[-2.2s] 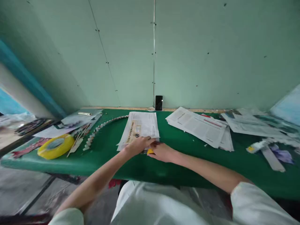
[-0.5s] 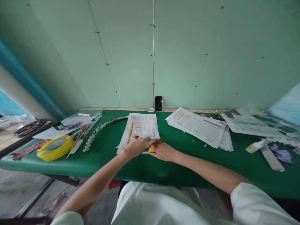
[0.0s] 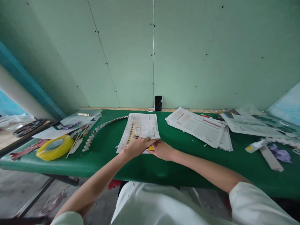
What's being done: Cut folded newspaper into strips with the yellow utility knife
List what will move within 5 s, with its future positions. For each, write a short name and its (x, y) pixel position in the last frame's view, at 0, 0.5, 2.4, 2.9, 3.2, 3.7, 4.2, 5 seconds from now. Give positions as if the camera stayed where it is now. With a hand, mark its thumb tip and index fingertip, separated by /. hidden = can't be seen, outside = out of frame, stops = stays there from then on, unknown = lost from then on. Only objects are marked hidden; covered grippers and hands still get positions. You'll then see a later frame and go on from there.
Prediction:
yellow utility knife: (151, 148) (149, 147) (138, 147) (139, 145) (141, 144) (145, 134) (154, 121) (165, 135)
folded newspaper with yellow headline: (141, 131) (141, 131) (141, 131) (141, 130) (141, 131) (144, 130) (144, 131) (148, 132)
left hand: (145, 144)/(160, 139) (143, 143)/(158, 138) (138, 139)/(137, 139) unknown
right hand: (148, 152)/(149, 145) (147, 150)/(148, 143) (140, 143)/(139, 143) (140, 142)/(139, 141) (143, 140)/(140, 139) (149, 131)/(145, 130) (154, 122)/(153, 121) (164, 133)/(165, 133)

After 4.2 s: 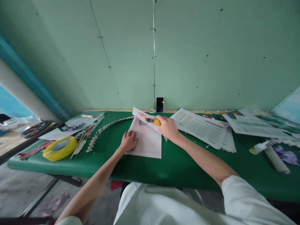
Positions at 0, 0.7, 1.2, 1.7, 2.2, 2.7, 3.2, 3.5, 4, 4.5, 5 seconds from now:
yellow utility knife: (156, 122) (167, 135) (148, 146) (142, 146) (140, 147) (139, 148) (150, 143) (170, 133) (179, 140) (171, 138) (171, 136)
left hand: (137, 138)/(135, 133) (140, 137)/(139, 131) (139, 137)/(139, 135) (138, 139)/(138, 138) (138, 140)/(139, 140) (129, 138)/(123, 130) (132, 148)/(143, 141) (143, 151)/(151, 143) (144, 140)/(146, 136) (144, 141)/(147, 138) (149, 150)/(150, 145)
right hand: (156, 123)/(155, 122) (166, 134)/(167, 133) (150, 146)/(148, 142) (143, 146)/(142, 142) (141, 147)/(140, 143) (140, 148)/(140, 144) (147, 146)/(148, 142) (166, 134)/(169, 133) (179, 144)/(177, 140) (170, 141)/(169, 138) (170, 139)/(171, 138)

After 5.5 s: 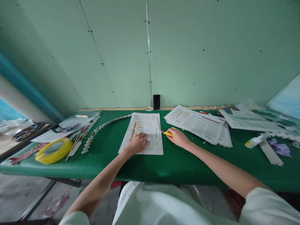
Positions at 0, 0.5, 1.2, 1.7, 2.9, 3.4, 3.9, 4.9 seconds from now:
left hand: (149, 141)/(150, 139) (157, 135)/(158, 134) (158, 135)/(162, 128) stops

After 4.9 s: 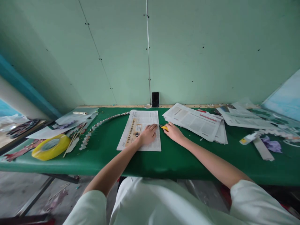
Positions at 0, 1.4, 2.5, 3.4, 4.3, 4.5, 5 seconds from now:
folded newspaper with yellow headline: (142, 129) (142, 130) (140, 137) stops
left hand: (156, 132)/(159, 126) (157, 126)/(159, 122) (155, 129)/(156, 123) stops

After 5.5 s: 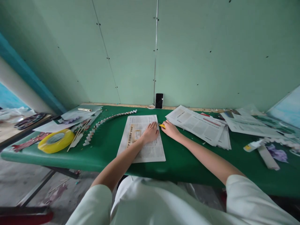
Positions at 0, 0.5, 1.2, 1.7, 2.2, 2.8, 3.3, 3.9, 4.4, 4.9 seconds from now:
yellow utility knife: (163, 126) (163, 126) (162, 124) (161, 123) (161, 122) (160, 121) (160, 121) (160, 120) stops
right hand: (162, 127)/(162, 127) (162, 126)/(162, 126) (161, 125)/(162, 125) (161, 124)/(161, 124) (160, 123)/(161, 123) (160, 122)/(161, 122) (160, 121)/(161, 121) (160, 121)/(160, 120) stops

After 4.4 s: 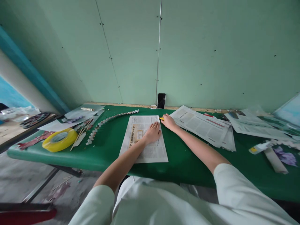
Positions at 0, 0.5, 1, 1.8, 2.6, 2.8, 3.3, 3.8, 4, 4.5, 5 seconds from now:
yellow utility knife: (162, 119) (163, 118) (170, 126) (165, 130) (173, 119) (173, 120) (173, 120) (193, 112) (212, 104) (181, 119) (166, 132)
folded newspaper with yellow headline: (144, 137) (144, 137) (144, 137) (143, 137) (156, 129) (156, 131) (156, 131) (176, 124) (184, 113) (158, 126) (154, 129)
translucent plastic sheet: hidden hidden hidden hidden hidden hidden hidden (141, 127) (142, 131) (132, 142) (132, 142)
left hand: (160, 130)/(160, 123) (160, 130)/(160, 123) (159, 131)/(160, 124) (153, 126)/(155, 123) (134, 115)/(135, 114) (139, 117)/(138, 115) (137, 120)/(136, 116) (131, 120)/(130, 118) (132, 123)/(132, 119) (142, 118)/(143, 119) (140, 125)/(138, 122)
right hand: (162, 120)/(163, 119) (162, 119)/(163, 118) (166, 122)/(166, 126) (157, 128)/(164, 129) (169, 122)/(171, 122) (169, 123)/(172, 123) (168, 123)/(171, 124) (188, 113)/(190, 114) (201, 105)/(205, 109) (173, 120)/(177, 123) (163, 141)/(162, 133)

